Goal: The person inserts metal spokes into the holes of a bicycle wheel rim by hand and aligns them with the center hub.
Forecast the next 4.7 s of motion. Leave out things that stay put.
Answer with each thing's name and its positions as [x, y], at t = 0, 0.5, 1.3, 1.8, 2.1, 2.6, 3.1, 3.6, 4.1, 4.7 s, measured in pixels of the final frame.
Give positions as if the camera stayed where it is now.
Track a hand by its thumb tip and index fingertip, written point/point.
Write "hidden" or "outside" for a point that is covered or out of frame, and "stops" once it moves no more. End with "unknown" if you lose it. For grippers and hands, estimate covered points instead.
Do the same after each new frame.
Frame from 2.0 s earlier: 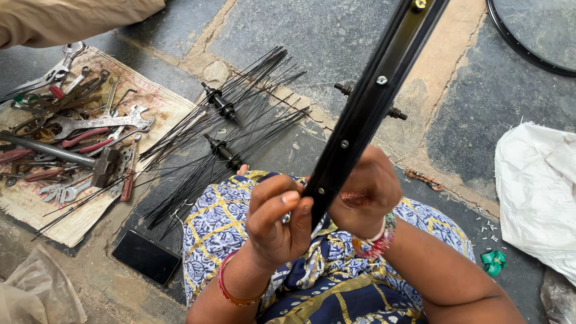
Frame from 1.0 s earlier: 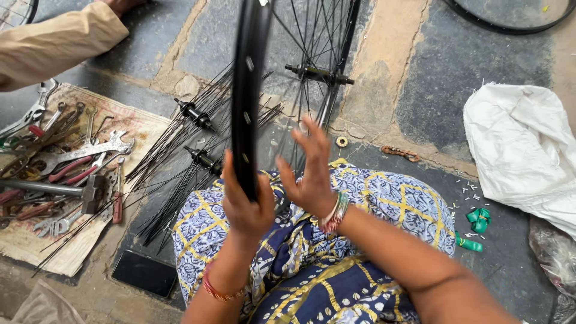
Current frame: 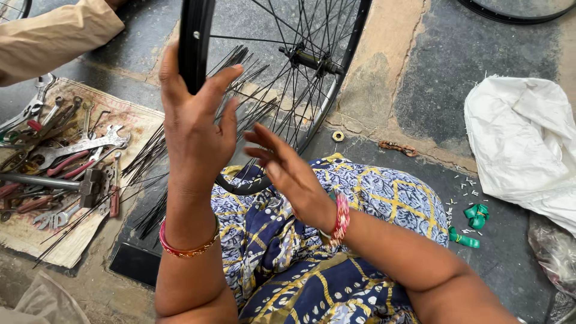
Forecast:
black spoked bicycle wheel: [292, 67] [294, 67] [295, 68] [318, 75] [318, 73] [311, 69] [299, 78] [292, 70] [288, 69] [320, 51]
left hand: [232, 93]/[234, 70] [246, 109]/[246, 86] [253, 108]/[252, 99] [247, 97]/[254, 96] [247, 94]/[258, 89] [244, 93]/[255, 78] [261, 119]/[251, 71] [268, 128]/[273, 106] [236, 141]/[229, 122] [254, 174]/[257, 156]
right hand: [273, 170]/[256, 134] [252, 130]/[241, 111] [245, 154]/[239, 128] [267, 156]/[260, 145] [270, 151]/[263, 143] [280, 124]/[279, 123] [292, 98]/[289, 101] [293, 104]/[291, 92] [488, 161]/[489, 156] [458, 166]/[463, 169]

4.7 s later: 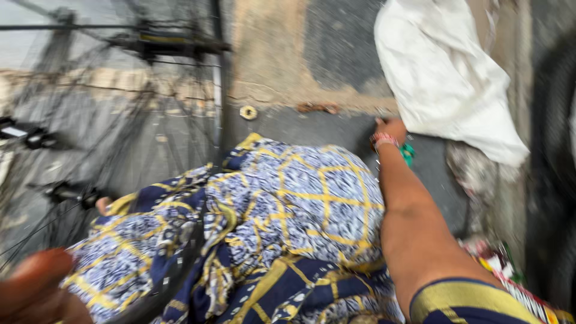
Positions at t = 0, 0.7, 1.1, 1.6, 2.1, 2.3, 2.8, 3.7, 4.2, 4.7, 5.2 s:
black spoked bicycle wheel: [153, 50] [77, 152] outside outside [13, 194] [32, 190] [44, 186] [104, 116] [84, 128] [107, 129] [106, 135]
left hand: [98, 286]/[97, 251] [110, 268]/[110, 226] [106, 270]/[101, 229] [116, 266]/[123, 251] [151, 272]/[140, 246] [146, 274]/[135, 255] [134, 265]/[142, 236] [106, 269]/[85, 270] [88, 273]/[72, 267] [114, 270]/[81, 280] [97, 279]/[89, 275]
right hand: [378, 119]/[383, 120] [321, 172]/[302, 168] outside outside outside outside outside/[17, 323] [131, 238]/[118, 240] [105, 249]/[62, 234] [102, 253]/[115, 245] [135, 253]/[107, 248]

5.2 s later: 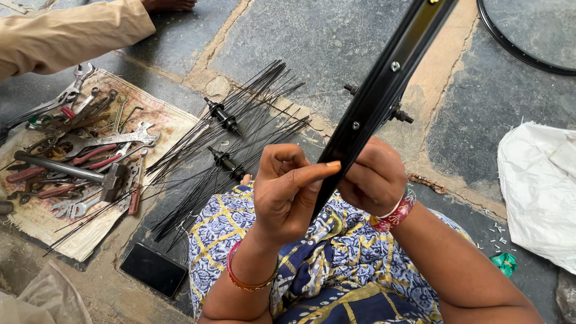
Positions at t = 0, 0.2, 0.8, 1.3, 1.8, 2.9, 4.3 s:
black spoked bicycle wheel: [378, 97] [370, 95] [365, 96] [357, 98] [345, 99] [332, 86] [362, 98]
left hand: [320, 173]/[332, 164] [327, 170]/[327, 160] [312, 168]/[298, 144] [297, 199]/[308, 175] [306, 195]/[306, 182] [276, 172]/[264, 156] [311, 181]/[324, 161]
right hand: [329, 175]/[328, 161] [321, 166]/[334, 169] [328, 162]/[328, 158] [325, 142]/[340, 132] [331, 123]/[324, 121] [415, 152]/[434, 131] [473, 199]/[475, 195]

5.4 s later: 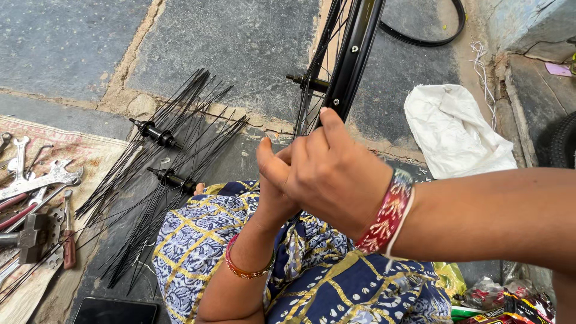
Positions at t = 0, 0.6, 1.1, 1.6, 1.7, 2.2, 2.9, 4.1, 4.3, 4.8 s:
black spoked bicycle wheel: [335, 83] [328, 88] [333, 87] [322, 83] [317, 83] [323, 73] [330, 73] [323, 70] stops
left hand: [320, 171]/[313, 150] [317, 169]/[307, 141] [315, 175]/[306, 145] [304, 165]/[299, 141] [298, 156]/[278, 140] [297, 152]/[297, 143] [297, 150]/[302, 140] [288, 152]/[287, 143] [288, 150]/[293, 138] [292, 152]/[295, 143]
right hand: [293, 164]/[271, 141] [291, 171]/[280, 140] [296, 169]/[288, 139] [320, 169]/[298, 142] [347, 124]/[342, 113] [301, 146]/[288, 132] [303, 145]/[291, 138] [295, 139]/[297, 128] [295, 151]/[282, 133] [292, 140]/[300, 134]

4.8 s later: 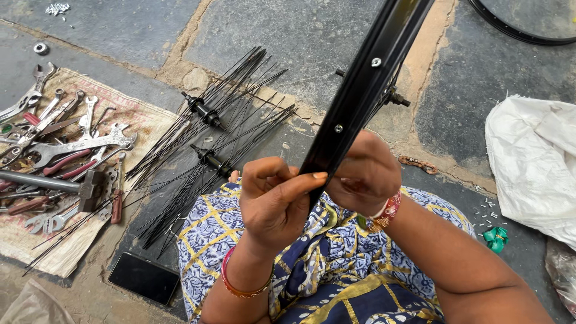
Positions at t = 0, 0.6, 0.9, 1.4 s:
right hand: [311, 167]/[321, 164] [317, 172]/[322, 169] [317, 171]/[325, 148] [317, 168]/[326, 165]

